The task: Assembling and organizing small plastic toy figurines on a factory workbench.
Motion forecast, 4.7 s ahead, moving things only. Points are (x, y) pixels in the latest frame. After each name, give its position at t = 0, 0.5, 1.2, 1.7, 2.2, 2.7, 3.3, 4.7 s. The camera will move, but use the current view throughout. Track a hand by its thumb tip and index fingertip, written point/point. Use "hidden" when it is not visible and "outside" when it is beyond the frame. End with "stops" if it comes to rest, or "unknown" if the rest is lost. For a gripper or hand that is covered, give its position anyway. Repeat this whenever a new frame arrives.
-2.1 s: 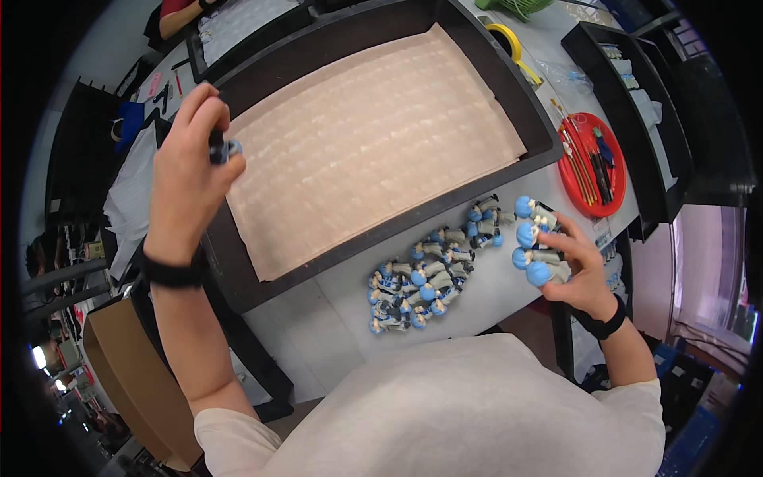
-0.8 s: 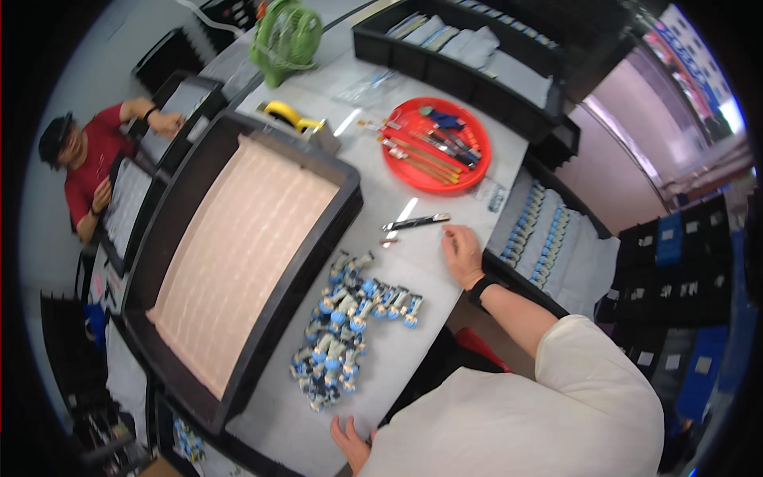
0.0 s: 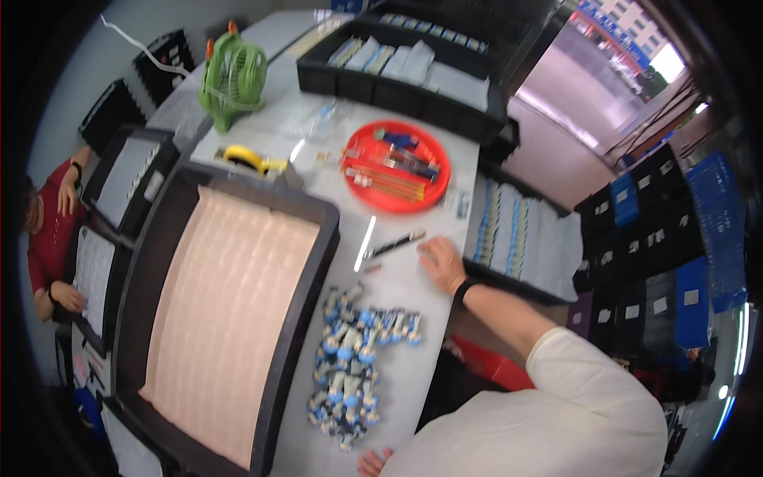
blue-haired figurine: (415, 329) (415, 329) (415, 329) (415, 329) (415, 329) (415, 329) (399, 323) (450, 351)
left hand: (390, 451)/(382, 450) (403, 456)/(386, 449) (399, 461)/(384, 449) (400, 462)/(391, 446) (404, 470)/(392, 449) (432, 411)/(424, 409) (400, 328)/(381, 338) (436, 354)/(429, 342)
right hand: (424, 259)/(425, 250) (427, 250)/(427, 246) (428, 247)/(427, 245) (434, 244)/(430, 243) (442, 239)/(432, 239) (414, 250)/(410, 243) (414, 254)/(409, 248) (464, 365)/(454, 334)

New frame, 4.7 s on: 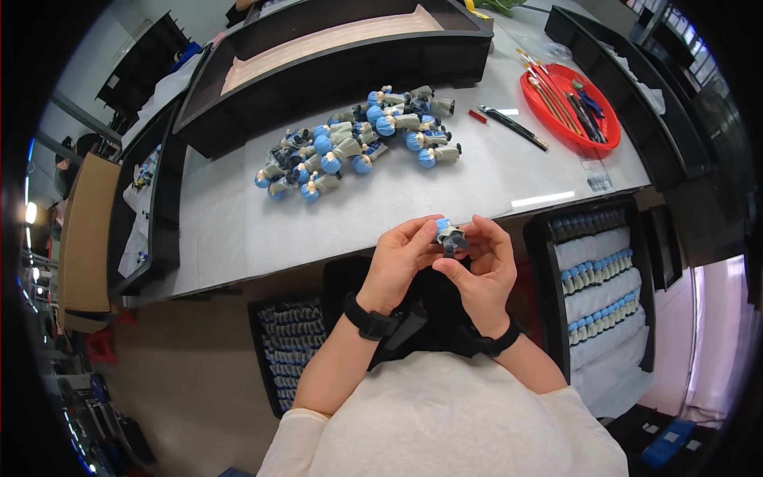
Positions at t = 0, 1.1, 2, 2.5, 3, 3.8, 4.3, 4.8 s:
blue-haired figurine: (449, 236) (571, 379) (565, 379) hidden hidden hidden hidden hidden
blue-haired figurine: (439, 155) (439, 155) (439, 155) (439, 155) (444, 172) (401, 197) (382, 190) (398, 198)
left hand: (433, 224)/(444, 218) (413, 205)/(418, 194) (413, 210)/(420, 201) (432, 221)/(438, 213) (410, 191)/(413, 179) (384, 194)/(386, 176) (368, 187)/(372, 171) (386, 206)/(386, 182)
right hand: (439, 268)/(474, 221) (568, 389)/(576, 384) (565, 383)/(571, 379) (518, 233)/(518, 218) (451, 195)/(469, 185) (412, 217)/(427, 172) (424, 208)/(424, 170) (410, 211)/(408, 190)

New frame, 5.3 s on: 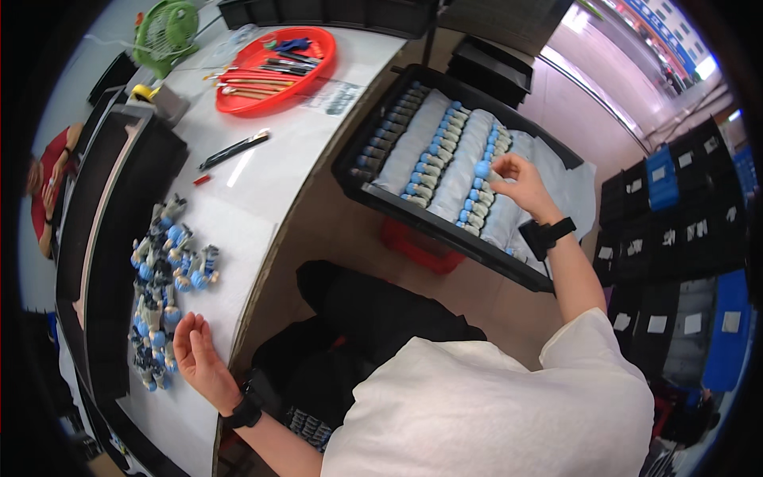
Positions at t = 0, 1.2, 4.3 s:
right hand: (490, 189)/(490, 173) (324, 361)/(299, 352) unknown

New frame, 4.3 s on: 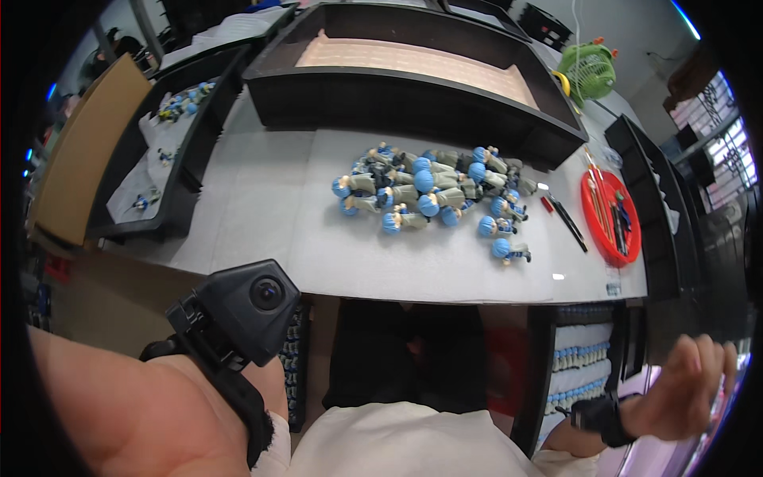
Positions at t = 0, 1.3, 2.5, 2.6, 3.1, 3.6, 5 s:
blue-haired figurine: (510, 250) (536, 306) (528, 339) (577, 369) (542, 440) hidden (548, 443)
blue-haired figurine: (497, 227) (497, 227) (497, 227) (497, 227) (497, 227) (497, 227) (469, 271)

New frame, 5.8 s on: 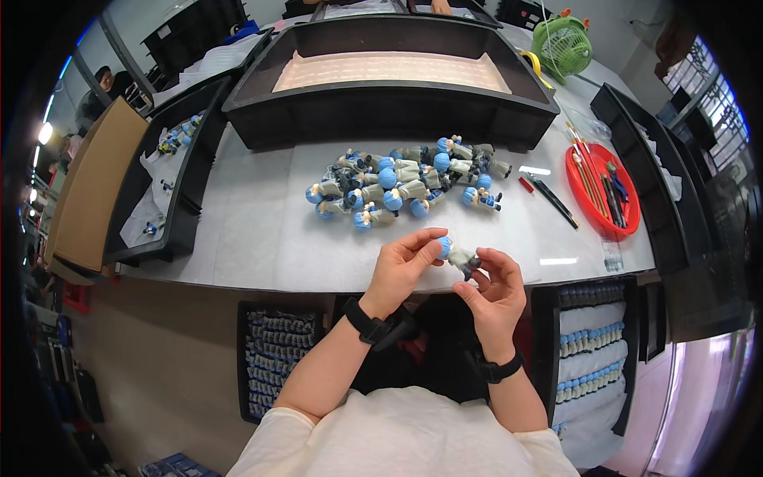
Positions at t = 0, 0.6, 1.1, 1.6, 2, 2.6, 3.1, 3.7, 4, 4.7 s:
blue-haired figurine: (459, 256) (455, 273) (597, 412) (564, 426) stops
blue-haired figurine: (480, 198) (480, 198) (480, 198) (480, 198) (480, 198) (486, 212) (421, 241) (444, 246) (441, 252) (448, 246)
left hand: (437, 245)/(447, 234) (432, 271)/(441, 257) (401, 238)/(411, 229) (400, 243)/(408, 234) (440, 264)/(449, 257) (432, 253)/(438, 242) (399, 231)/(413, 228) (425, 230)/(440, 224) stops
right hand: (457, 286)/(487, 252) (451, 287)/(455, 268) (585, 418)/(595, 412) (557, 429)/(561, 426) (597, 300)/(600, 289) (485, 229)/(497, 216) (429, 267)/(428, 250) (454, 267)/(463, 253) (462, 260)/(461, 251) (468, 268)/(482, 224)

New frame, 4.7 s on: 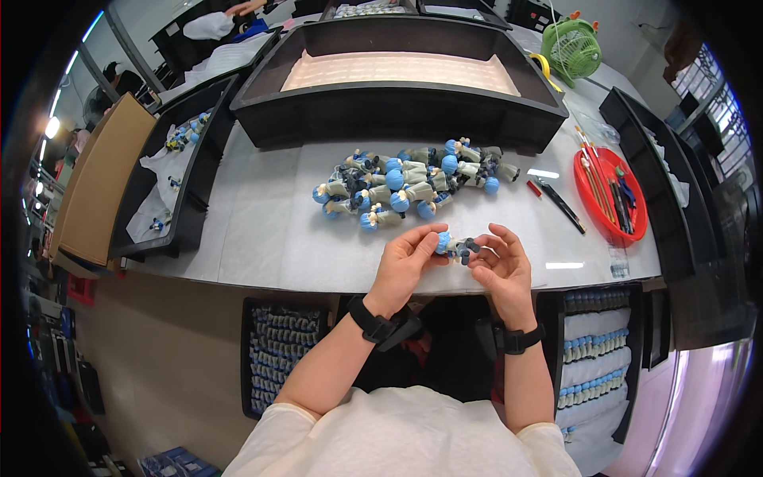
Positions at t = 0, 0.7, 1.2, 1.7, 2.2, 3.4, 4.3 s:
blue-haired figurine: (455, 247) (543, 284) (582, 439) hidden hidden hidden hidden
blue-haired figurine: (463, 149) (463, 149) (463, 149) (463, 149) (463, 149) (454, 248) (456, 251)
left hand: (435, 235)/(446, 226) (414, 242)/(421, 232) (412, 236)/(420, 227) (439, 256)/(447, 249) (450, 256)/(458, 247) (436, 241)/(441, 224) (452, 256)/(455, 233)
right hand: (475, 270)/(490, 226) (528, 293)/(537, 272) (573, 442)/(582, 438) (604, 391)/(613, 384) (504, 169)/(501, 148) (479, 255)/(470, 238) (488, 252)/(485, 234)

